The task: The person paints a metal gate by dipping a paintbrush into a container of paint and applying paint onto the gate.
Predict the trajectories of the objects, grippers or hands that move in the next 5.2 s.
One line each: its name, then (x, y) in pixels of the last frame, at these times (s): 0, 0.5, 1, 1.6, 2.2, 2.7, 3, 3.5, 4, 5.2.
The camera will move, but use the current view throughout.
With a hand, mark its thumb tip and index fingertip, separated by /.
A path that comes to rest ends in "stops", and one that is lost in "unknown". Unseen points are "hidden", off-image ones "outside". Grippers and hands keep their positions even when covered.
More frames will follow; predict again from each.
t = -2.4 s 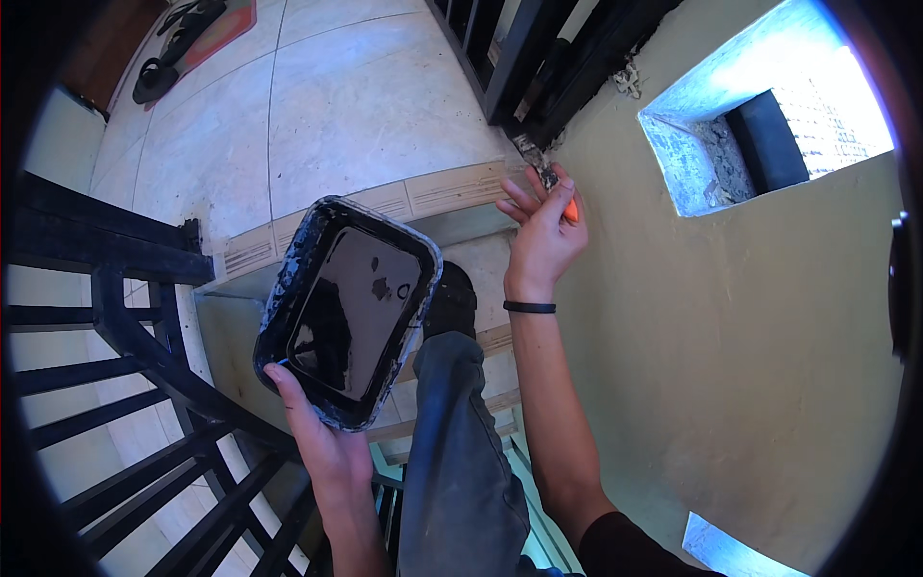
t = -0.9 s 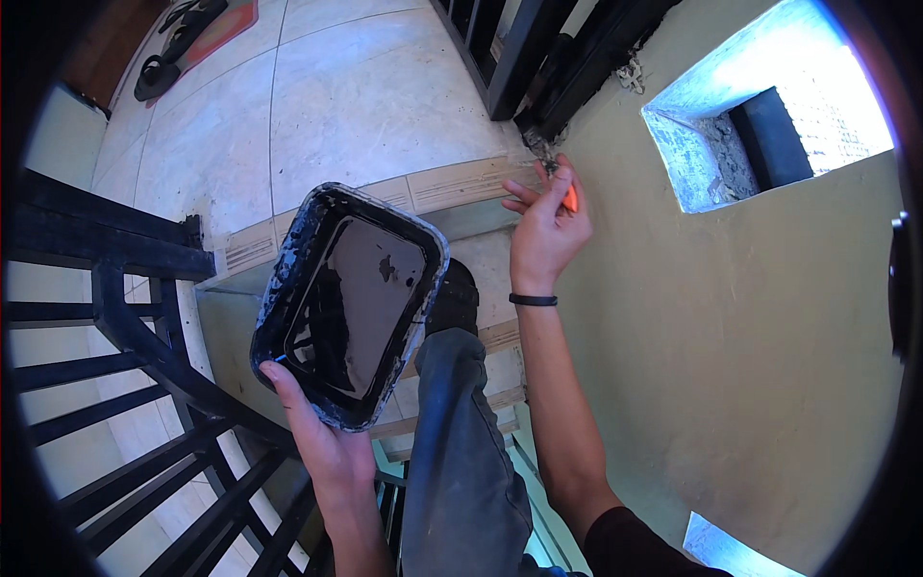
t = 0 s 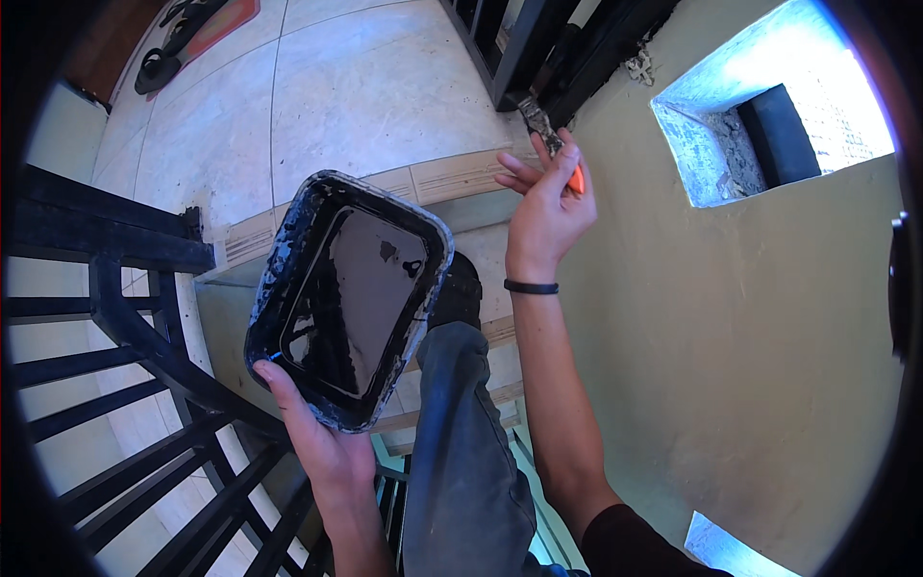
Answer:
black rectangular paint container: (350, 300) (350, 301) (353, 301) (346, 286) (351, 287) (345, 296) (343, 300) (339, 298) (338, 326) outside
orange-handled paintbrush: (552, 141) (559, 165) (601, 178) (537, 150) (560, 155) (568, 145) (548, 137) (554, 121) (564, 131) hidden
left hand: (255, 366)/(285, 317) (256, 369)/(283, 319) (257, 368)/(283, 318) (252, 350)/(279, 307) (255, 350)/(283, 306) (257, 357)/(284, 312) (251, 363)/(278, 316) (251, 363)/(278, 316) (257, 387)/(280, 342) outside
right hand: (572, 151)/(559, 136) (582, 167)/(565, 154) (624, 186)/(605, 163) (536, 157)/(545, 149) (558, 156)/(567, 143) (568, 147)/(577, 135) (544, 141)/(554, 133) (554, 125)/(565, 116) (557, 135)/(571, 123) unknown

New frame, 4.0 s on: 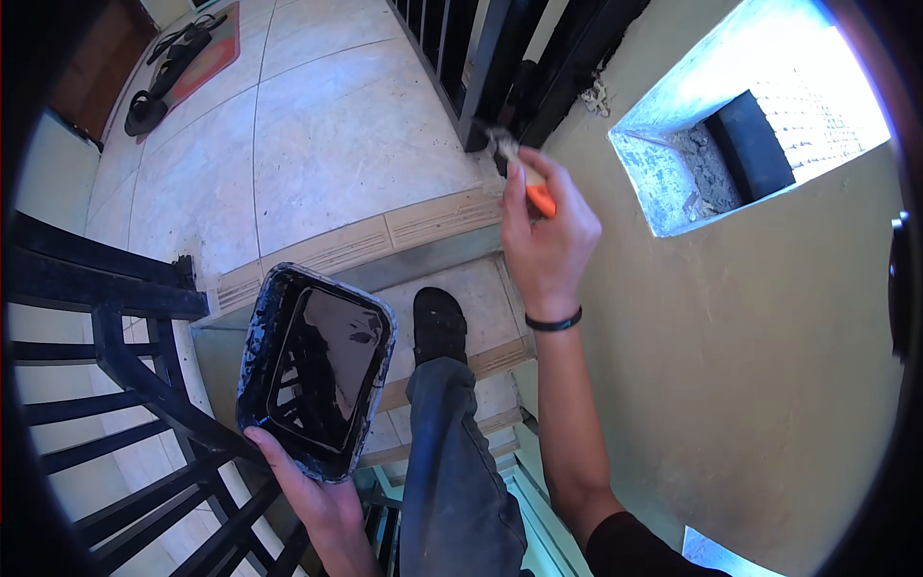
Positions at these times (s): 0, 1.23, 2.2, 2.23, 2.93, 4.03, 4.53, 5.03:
black rectangular paint container: (316, 371) outside outside outside outside outside outside outside

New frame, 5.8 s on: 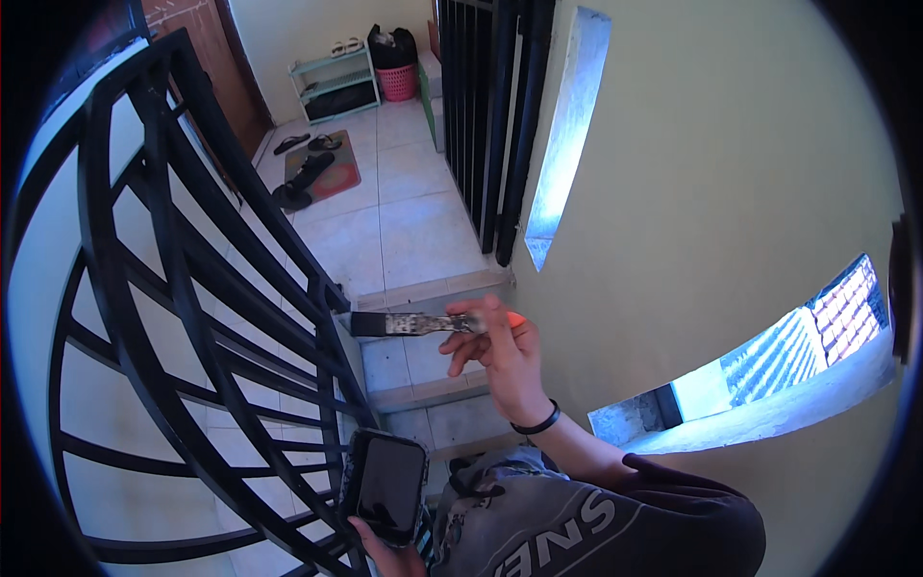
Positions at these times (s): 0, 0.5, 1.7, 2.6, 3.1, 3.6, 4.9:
black rectangular paint container: (385, 486) (394, 513) (389, 497) (377, 459) (354, 430) (347, 376) (370, 277)
orange-handled paintbrush: (437, 323) (401, 407) (395, 375) (430, 357) (398, 346) (368, 265) (351, 184)
left hand: (352, 516)/(371, 508) (365, 550)/(376, 532) (363, 542)/(379, 516) (339, 490)/(352, 474) (314, 459)/(331, 442) (310, 396)/(332, 395) (342, 301)/(351, 303)
right hand: (496, 296)/(451, 315) (439, 354)/(401, 394) (421, 319)/(396, 353) (474, 306)/(454, 330) (436, 294)/(418, 319) (385, 218)/(378, 249) (344, 176)/(347, 180)

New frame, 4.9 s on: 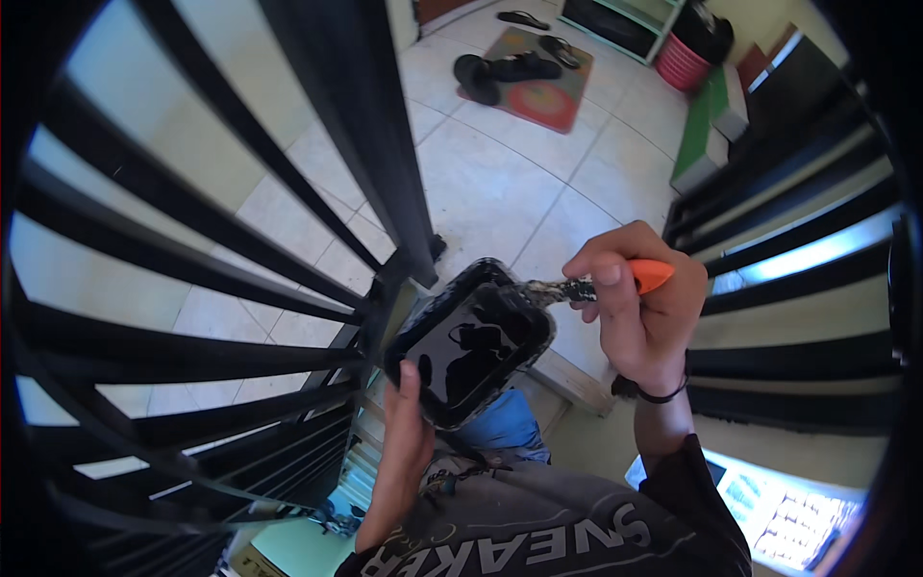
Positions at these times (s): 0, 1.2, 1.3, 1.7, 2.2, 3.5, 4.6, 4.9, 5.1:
black rectangular paint container: (469, 343) (447, 323) (451, 313) (455, 323) (435, 331) (470, 304) (485, 269) (485, 248) (482, 246)
orange-handled paintbrush: (577, 290) (485, 302) (485, 299) (503, 311) (455, 296) (555, 273) (572, 229) (562, 210) (573, 201)
left hand: (403, 362)/(419, 343) (395, 349)/(427, 327) (392, 336)/(427, 327) (411, 349)/(435, 336) (380, 354)/(407, 339) (404, 320)/(422, 305) (436, 271)/(454, 274) (434, 264)/(455, 269) (433, 259)/(456, 263)
right hand: (580, 259)/(576, 261) (502, 258)/(498, 280) (506, 251)/(499, 271) (523, 266)/(514, 283) (435, 275)/(458, 271) (568, 259)/(564, 265) (597, 225)/(578, 236) (594, 202)/(576, 210) (598, 184)/(578, 197)

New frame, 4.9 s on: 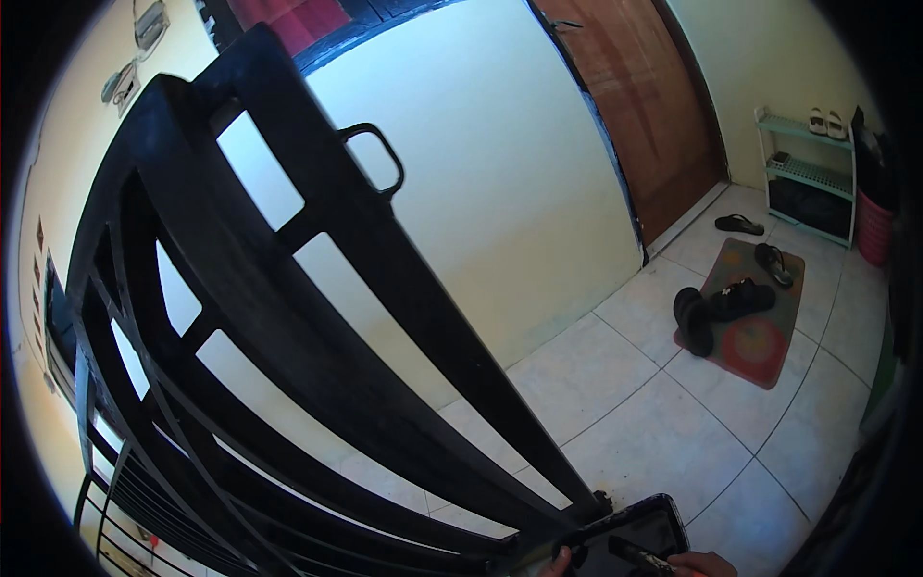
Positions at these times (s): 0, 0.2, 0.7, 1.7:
black rectangular paint container: (623, 541) (618, 541) (612, 554) (569, 567)
orange-handled paintbrush: (656, 563) (667, 559) (660, 575) (653, 544)
left hand: (566, 546)/(592, 548) (564, 543)/(592, 546) (548, 548)/(579, 544) (501, 561)/(544, 553)
right hand: (681, 567)/(679, 557) (692, 553)/(683, 549) (701, 558)/(684, 557) (743, 504)/(706, 517)

